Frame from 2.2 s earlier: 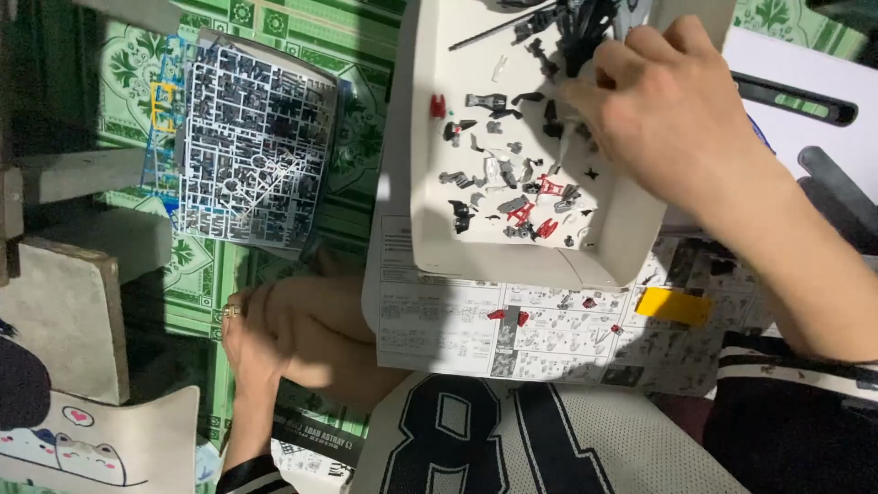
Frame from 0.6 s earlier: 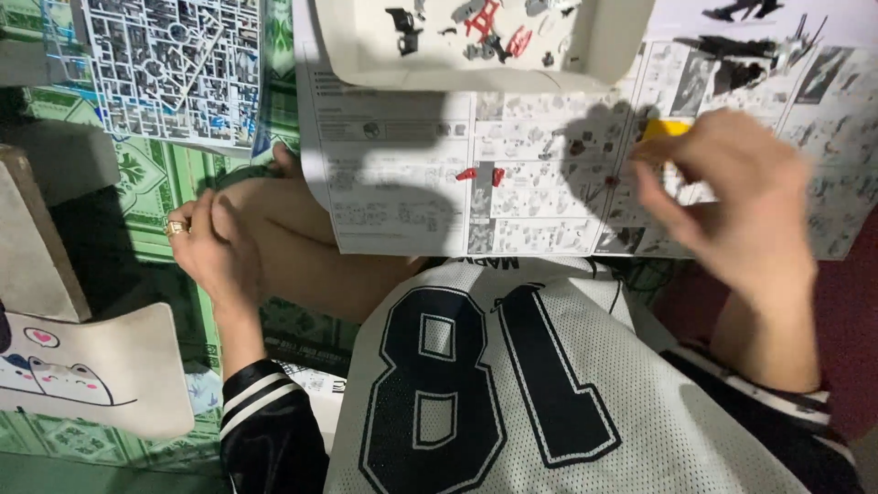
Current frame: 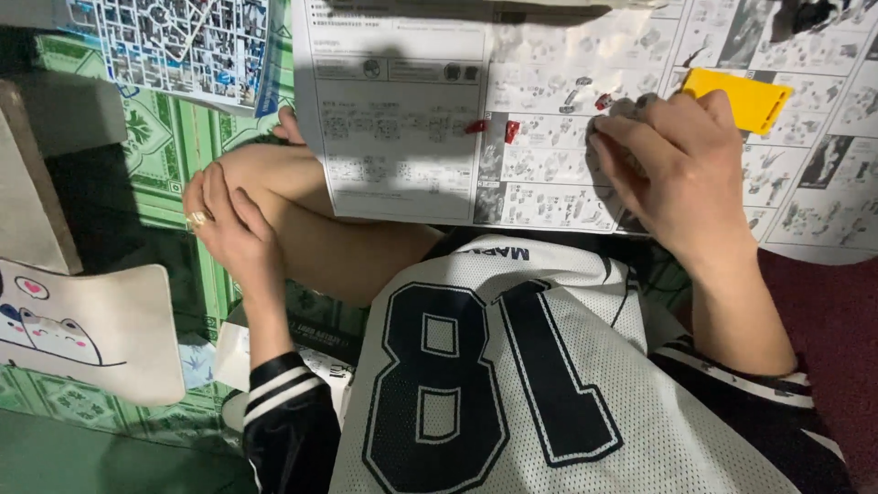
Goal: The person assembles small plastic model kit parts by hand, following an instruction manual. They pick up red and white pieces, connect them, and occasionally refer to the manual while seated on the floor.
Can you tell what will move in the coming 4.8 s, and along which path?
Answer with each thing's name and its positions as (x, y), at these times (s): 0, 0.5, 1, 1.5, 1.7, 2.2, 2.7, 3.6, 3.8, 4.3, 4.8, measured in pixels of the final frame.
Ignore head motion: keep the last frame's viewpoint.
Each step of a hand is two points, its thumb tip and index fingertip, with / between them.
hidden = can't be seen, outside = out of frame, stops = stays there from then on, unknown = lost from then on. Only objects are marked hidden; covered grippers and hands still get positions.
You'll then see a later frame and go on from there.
small red armor piece: (475, 126) (475, 126) (475, 126) (475, 126) (475, 126) (486, 134) (443, 205) (489, 246) (506, 248) (518, 250) (514, 253)
small red and grey joint piece: (602, 102) (602, 102) (602, 102) (602, 102) (602, 102) (602, 102) (615, 143) (636, 215) (625, 223) (602, 226) (598, 225)
left hand: (234, 190)/(217, 166) (361, 230)/(314, 206) (468, 292)/(470, 282) (465, 171)/(454, 138) (477, 148)/(464, 116) (492, 143)/(482, 122) (449, 203)/(441, 198) (488, 250)/(486, 238) (503, 256)/(499, 243) (515, 263)/(513, 244) (514, 265)/(513, 247)
right hand: (597, 132)/(602, 121) (654, 136)/(656, 136) (649, 174)/(651, 168) (657, 164)/(663, 147) (663, 160)/(667, 137) (655, 166)/(666, 149) (626, 95)/(613, 87) (633, 216)/(647, 209) (624, 227)/(632, 217) (601, 231)/(607, 222) (598, 232)/(601, 224)

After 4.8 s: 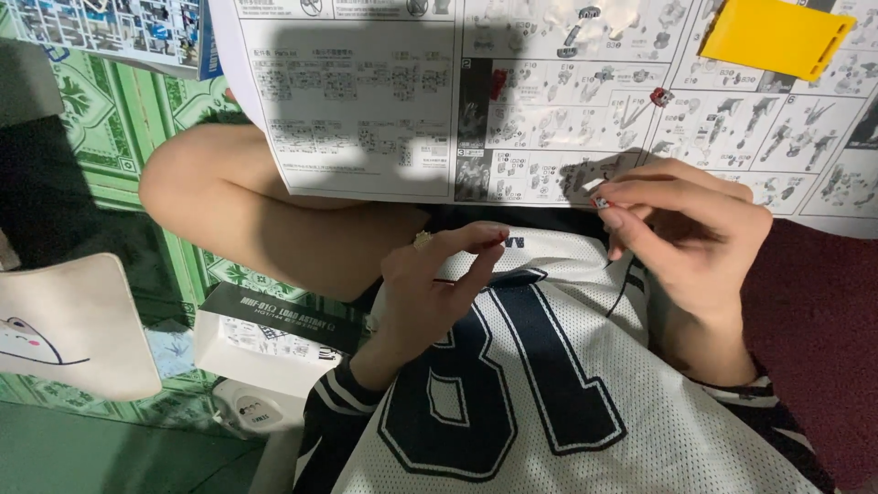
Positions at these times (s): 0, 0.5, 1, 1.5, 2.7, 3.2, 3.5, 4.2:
small red armor piece: (499, 237) (517, 230) (524, 234) (516, 243) (515, 239) (515, 227) (519, 223) (525, 221)
small red and grey joint piece: (601, 200) (589, 204) (587, 206) (576, 217) (572, 233) (566, 231) (566, 235) (572, 228)
left hand: (501, 250)/(499, 229) (512, 247)/(509, 226) (519, 249)/(520, 225) (512, 257)/(510, 240) (516, 247)/(510, 234) (515, 243)/(508, 225) (517, 240)/(513, 222) (526, 241)/(519, 217)
right hand: (600, 207)/(604, 198) (594, 207)/(597, 199) (590, 213)/(596, 203) (579, 222)/(584, 212) (571, 238)/(578, 233) (571, 237)/(573, 228) (574, 242)/(574, 233) (576, 234)/(579, 217)

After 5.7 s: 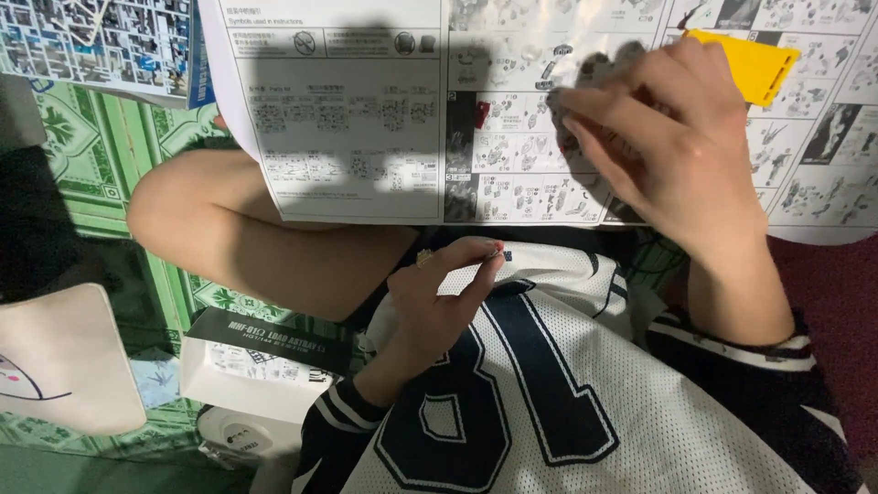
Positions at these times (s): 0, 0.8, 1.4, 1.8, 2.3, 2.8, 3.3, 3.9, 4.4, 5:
small red armor piece: (498, 248) (488, 249) (510, 245) (527, 266) (528, 306) (516, 308) (474, 287) hidden hidden (502, 261)
small red and grey joint piece: (558, 104) (567, 128) (573, 147) stops
tiny grey plastic part: hidden hidden (610, 223) (540, 271) (539, 309) (597, 278) (546, 228) (640, 149) (643, 139) (578, 252)
left hand: (498, 261)/(494, 246) (492, 262)/(484, 249) (509, 261)/(504, 242) (529, 282)/(519, 265) (523, 323)/(522, 312) (517, 323)/(512, 314) (480, 283)/(481, 275) (431, 149)/(425, 140) (428, 140)/(422, 121) (504, 277)/(500, 261)
right hand: (564, 117)/(570, 97) (569, 98)/(587, 104) (619, 243)/(614, 229) (565, 280)/(556, 275) (556, 319)/(549, 307) (589, 283)/(599, 275) (558, 231)/(555, 232) (652, 148)/(656, 154) (658, 141)/(662, 145) (581, 255)/(588, 253)

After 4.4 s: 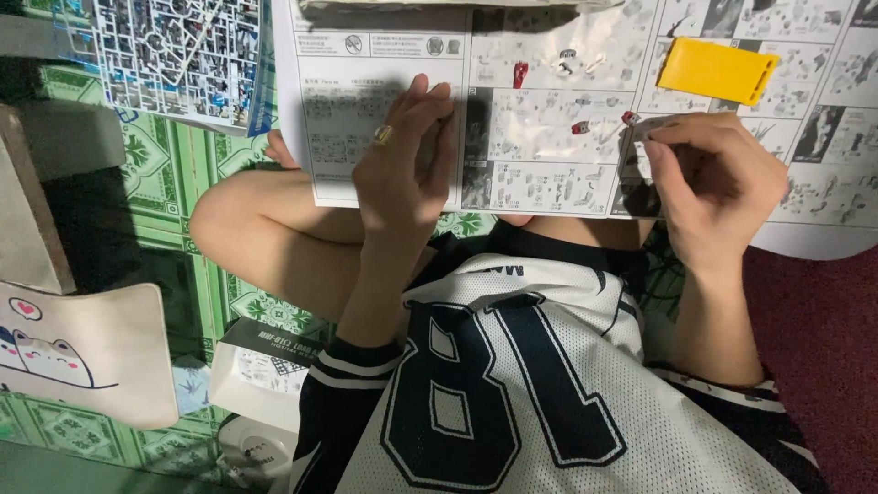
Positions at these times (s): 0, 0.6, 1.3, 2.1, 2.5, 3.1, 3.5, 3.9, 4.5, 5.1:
small red and grey joint piece: (580, 128) (580, 128) (580, 128) (580, 128) (580, 128) (580, 128) (580, 128) (580, 128) (580, 128) (564, 151)
tiny grey plastic part: (641, 136) (585, 238) (571, 249) (552, 248) (551, 259) (539, 268) (544, 278) (549, 287) (509, 259) (510, 248)
left hand: (452, 130)/(447, 111) (515, 255)/(511, 236) (537, 260)/(547, 245) (545, 260)/(553, 240) (538, 266)/(552, 245) (532, 282)/(534, 261) (537, 290)/(535, 274) (540, 294)/(541, 284) (511, 267)/(510, 257) (508, 260)/(506, 245)
right hand: (654, 137)/(658, 141) (588, 240)/(594, 239) (576, 250)/(574, 241) (560, 259)/(555, 241) (554, 265)/(559, 258) (558, 268)/(555, 262) (555, 288)/(554, 280) (552, 291)/(558, 275) (575, 236)/(572, 234) (578, 159)/(578, 150)

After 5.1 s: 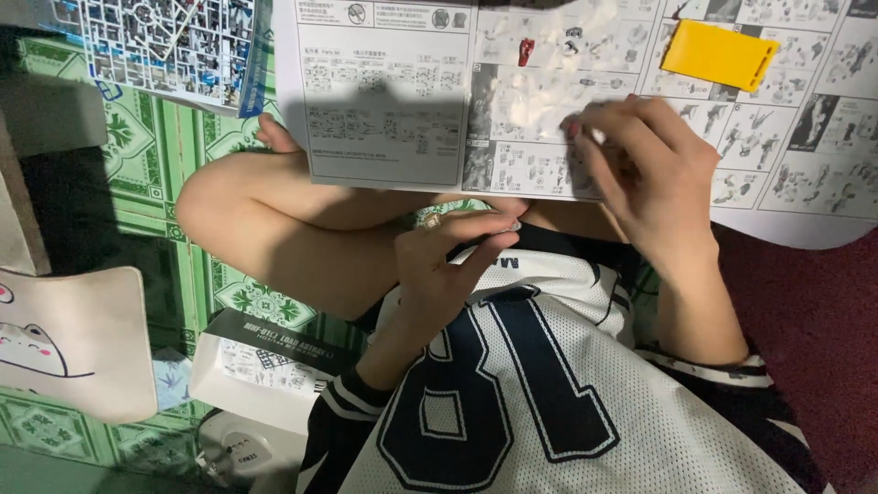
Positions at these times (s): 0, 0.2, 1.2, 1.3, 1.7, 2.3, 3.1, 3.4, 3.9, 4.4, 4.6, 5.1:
small red armor piece: hidden hidden (532, 267) (532, 269) (523, 276) (527, 276) (515, 275) (513, 274) (548, 294) (540, 285) (556, 285) (557, 297)
small red and grey joint piece: (571, 129) (560, 209) (548, 265) (549, 267) (539, 277) (546, 275) (537, 274) (533, 275) (557, 298) (565, 289) (567, 287) (568, 310)
tiny grey plastic part: (514, 226) (529, 237) (536, 271) (536, 272) (531, 278) (535, 278) (525, 277) (524, 276) (537, 278) (552, 281) hidden hidden
left hand: (512, 239)/(510, 223) (524, 247)/(524, 231) (535, 273)/(536, 257) (535, 276)/(537, 259) (534, 279)/(529, 268) (537, 292)/(540, 263) (523, 287)/(526, 269) (529, 287)/(528, 266) (537, 304)/(543, 290) (550, 299)/(551, 272) (550, 297)/(557, 277) (546, 334)/(562, 317)
right hand: (583, 139)/(584, 130) (559, 214)/(563, 211) (555, 276)/(554, 259) (553, 276)/(553, 261) (547, 281)/(547, 268) (553, 272)/(561, 261) (546, 278)/(549, 264) (546, 280)/(545, 264) (560, 305)/(564, 279) (565, 291)/(574, 274) (565, 295)/(579, 275) (570, 338)/(586, 316)

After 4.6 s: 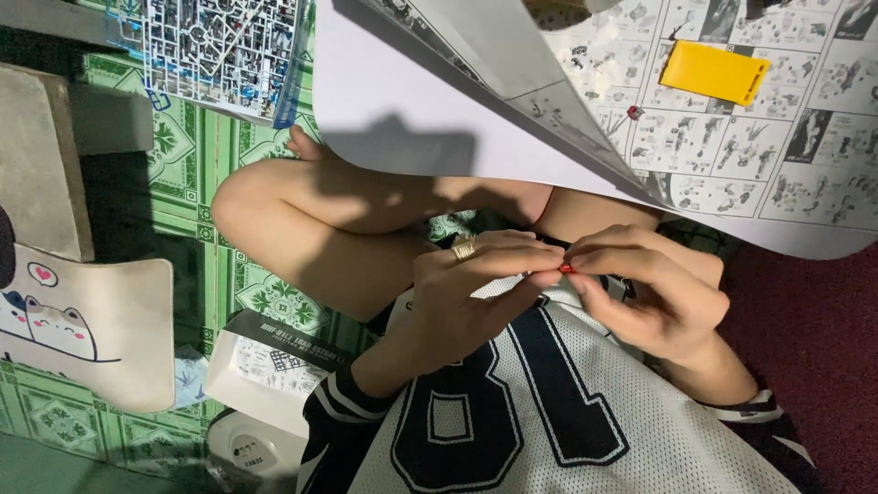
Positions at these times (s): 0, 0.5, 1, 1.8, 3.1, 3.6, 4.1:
small red armor piece: (557, 269) (558, 280) (559, 292) (544, 276) (528, 269) (530, 261) (521, 242)
small red and grey joint piece: (567, 269) (567, 291) (566, 293) (562, 273) (543, 267) (543, 261) (532, 243)
left hand: (551, 279)/(557, 259) (547, 314)/(561, 295) (549, 312)/(554, 288) (551, 286)/(550, 262) (521, 279)/(535, 261) (526, 265)/(539, 251) (523, 248)/(530, 227)
right hand: (566, 280)/(579, 262) (570, 322)/(585, 299) (565, 302)/(581, 285) (565, 279)/(575, 262) (557, 272)/(556, 263) (555, 260)/(551, 258) (544, 245)/(537, 233)

